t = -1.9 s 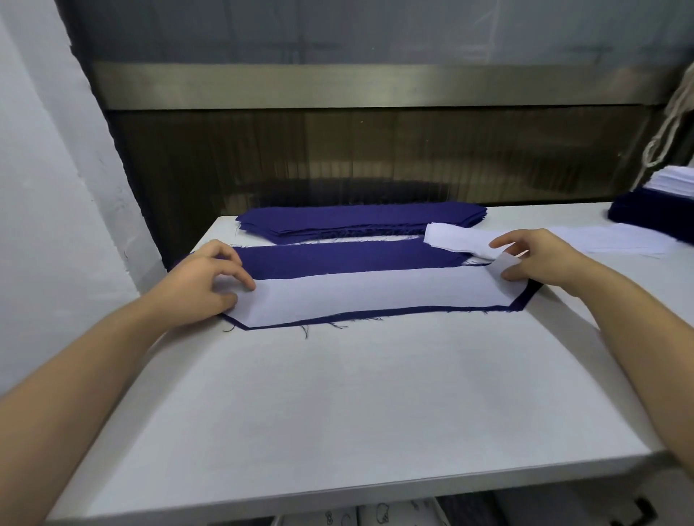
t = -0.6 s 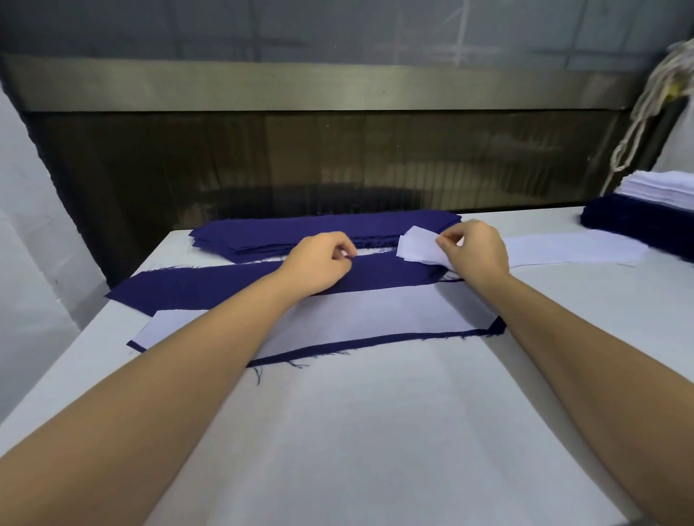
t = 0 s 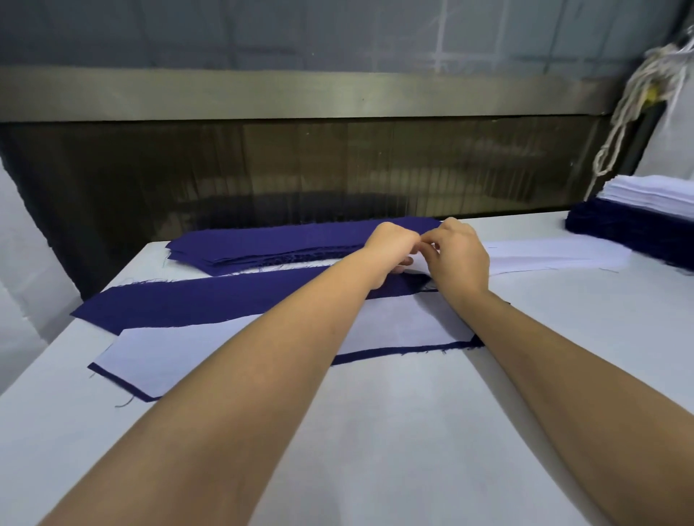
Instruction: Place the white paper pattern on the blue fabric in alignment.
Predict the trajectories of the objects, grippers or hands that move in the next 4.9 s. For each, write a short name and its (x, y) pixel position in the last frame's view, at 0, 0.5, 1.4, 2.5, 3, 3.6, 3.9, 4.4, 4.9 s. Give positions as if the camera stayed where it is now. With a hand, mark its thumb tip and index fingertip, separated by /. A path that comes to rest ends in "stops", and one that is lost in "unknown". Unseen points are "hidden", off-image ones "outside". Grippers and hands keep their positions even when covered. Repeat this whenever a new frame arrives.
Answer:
white paper pattern: (510, 255) (517, 256) (520, 253) (404, 253) (315, 270) (304, 320) (310, 324) (310, 332) (311, 336)
left hand: (415, 248)/(420, 248) (407, 246)/(410, 246) (415, 246)/(431, 245) (308, 237)/(315, 225) (197, 277)/(205, 264) (159, 326)/(173, 317) (158, 333)/(173, 320) (163, 334)/(165, 332) (164, 344)/(168, 343)
right hand: (426, 236)/(421, 240) (422, 243)/(428, 242) (429, 232)/(428, 236) (451, 240)/(454, 226) (434, 253)/(434, 246) (436, 274)/(433, 274) (454, 293)/(438, 275) (451, 292)/(452, 294) (466, 308)/(456, 306)

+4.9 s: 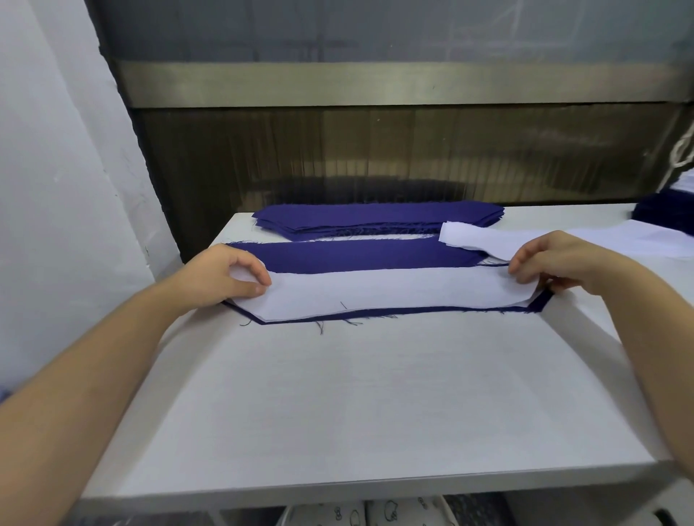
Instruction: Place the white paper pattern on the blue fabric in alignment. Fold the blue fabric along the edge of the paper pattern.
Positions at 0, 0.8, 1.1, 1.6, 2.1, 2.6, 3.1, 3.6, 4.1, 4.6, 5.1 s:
left hand: (265, 287)/(270, 285) (262, 285)/(271, 284) (261, 284)/(271, 281) (260, 286)/(272, 283) (258, 288)/(276, 280) (279, 255)/(286, 257) (321, 227)/(317, 213) (321, 213)/(322, 211) (325, 203)/(322, 205) (296, 205)/(304, 197) (291, 220)/(290, 216)
right hand: (522, 281)/(513, 278) (525, 287)/(516, 282) (532, 278)/(518, 278) (529, 281)/(517, 279) (507, 273)/(490, 268) (447, 248)/(438, 238) (401, 218)/(400, 212) (407, 206)/(404, 205) (402, 201)/(399, 200) (471, 202)/(469, 190) (486, 216)/(473, 211)

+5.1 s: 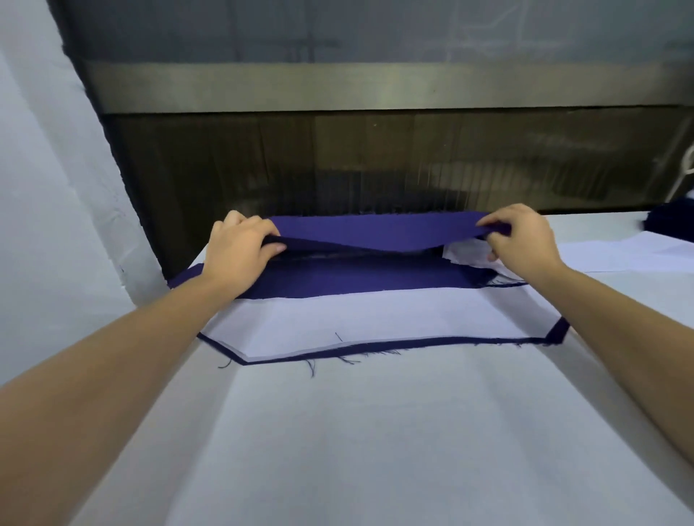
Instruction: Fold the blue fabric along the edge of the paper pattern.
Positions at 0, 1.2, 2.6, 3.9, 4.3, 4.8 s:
blue fabric piece: (380, 231) (380, 305) (385, 325) (388, 325) (375, 291) (339, 277)
left hand: (280, 237)/(278, 232) (228, 297)/(254, 288) (228, 312)/(255, 313) (246, 309)/(242, 306) (225, 258)/(238, 252) (212, 264)/(228, 253)
right hand: (495, 231)/(480, 225) (522, 283)/(502, 278) (535, 294)/(513, 295) (529, 299)/(533, 297) (510, 262)/(510, 251) (464, 251)/(464, 230)

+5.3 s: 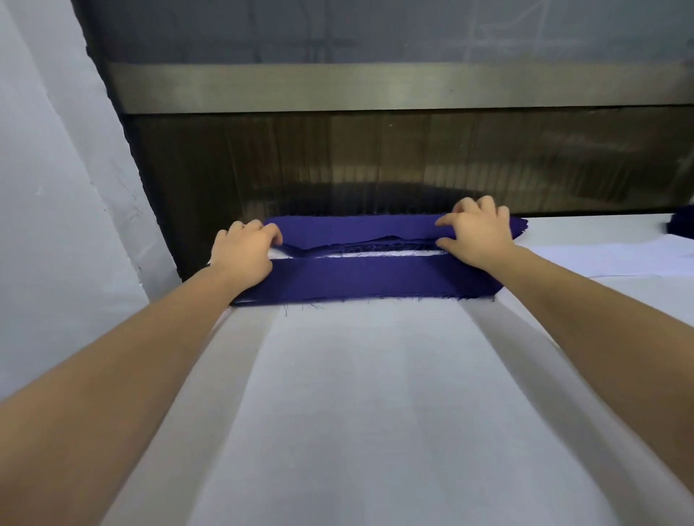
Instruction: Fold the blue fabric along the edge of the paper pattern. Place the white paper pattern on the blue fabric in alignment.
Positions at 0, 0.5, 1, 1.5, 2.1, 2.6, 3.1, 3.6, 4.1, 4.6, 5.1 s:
blue fabric piece: (385, 228) (378, 226) (380, 221) (382, 233) (369, 309) (374, 332) (377, 338) stops
thin stack of white paper patterns: (607, 259) (607, 259) (607, 259) (607, 259) (607, 259) (607, 259) (607, 259) (613, 259) (617, 258) (622, 259) (655, 268)
left hand: (261, 250)/(276, 234) (346, 236)/(341, 222) (327, 218)/(328, 213) (294, 248)/(309, 242) (285, 330)/(303, 326) (310, 343)/(318, 324) (370, 281)/(372, 278) (439, 261)/(438, 260) (440, 269)/(447, 263) (448, 264)/(450, 261) (487, 239)/(484, 227)
right hand: (437, 235)/(437, 215) (393, 226)/(388, 225) (427, 225)/(416, 215) (472, 235)/(449, 229) (507, 317)/(455, 313) (512, 338)/(471, 338) (522, 272)/(511, 243) (521, 261)/(512, 251) (555, 239)/(549, 247) (517, 242)/(509, 247) (500, 237)/(494, 238)

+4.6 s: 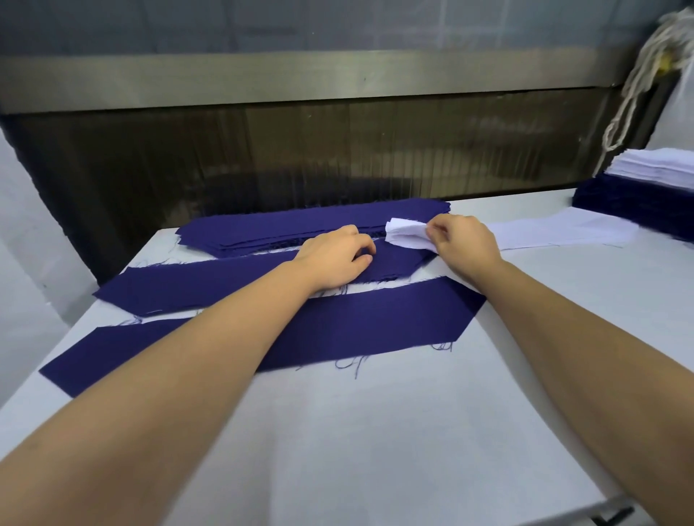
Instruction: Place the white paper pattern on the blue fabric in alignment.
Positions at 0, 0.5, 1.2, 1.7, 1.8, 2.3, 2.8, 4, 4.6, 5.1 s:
thin stack of white paper patterns: (515, 233) (528, 239) stops
white paper pattern: hidden (508, 233) (381, 243) (342, 265) (337, 270) (316, 279) (316, 280) (317, 305) (314, 321) (318, 323)
left hand: (369, 251)/(374, 248) (405, 224)/(403, 212) (263, 235)/(281, 230) (212, 258)/(235, 257) (204, 255)/(227, 268) (186, 284)/(191, 263) (178, 282)/(188, 273) (166, 316)/(179, 309) (135, 343)/(143, 337) (133, 347)/(147, 340)
right hand: (434, 225)/(429, 230) (416, 221)/(413, 223) (467, 235)/(447, 231) (470, 237)/(460, 231) (463, 238)/(458, 230) (477, 246)/(457, 252) (463, 249)/(451, 246) (481, 264)/(456, 264) (487, 291)/(455, 287) (492, 285)/(461, 284)

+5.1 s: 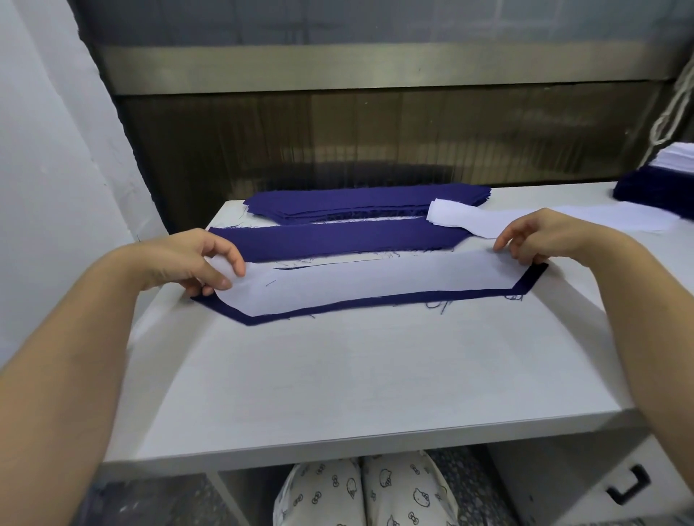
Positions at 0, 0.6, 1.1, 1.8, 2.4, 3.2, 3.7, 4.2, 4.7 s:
white paper pattern: hidden hidden hidden hidden (529, 210) (406, 216) (363, 242) (374, 274) (378, 268)
left hand: (225, 286)/(238, 281) (226, 291)/(243, 286) (248, 278)/(253, 284) (322, 233)/(320, 237) (421, 203)/(422, 184) (317, 208)/(319, 201) (242, 237)/(258, 219) (236, 252)/(256, 254) (246, 271)/(257, 257)
right hand: (529, 259)/(500, 257) (524, 257)/(499, 259) (495, 238)/(499, 238) (481, 219)/(484, 222) (456, 198)/(453, 199) (500, 213)/(490, 212) (497, 222)/(490, 225) (510, 237)/(490, 248) (509, 247)/(493, 241)

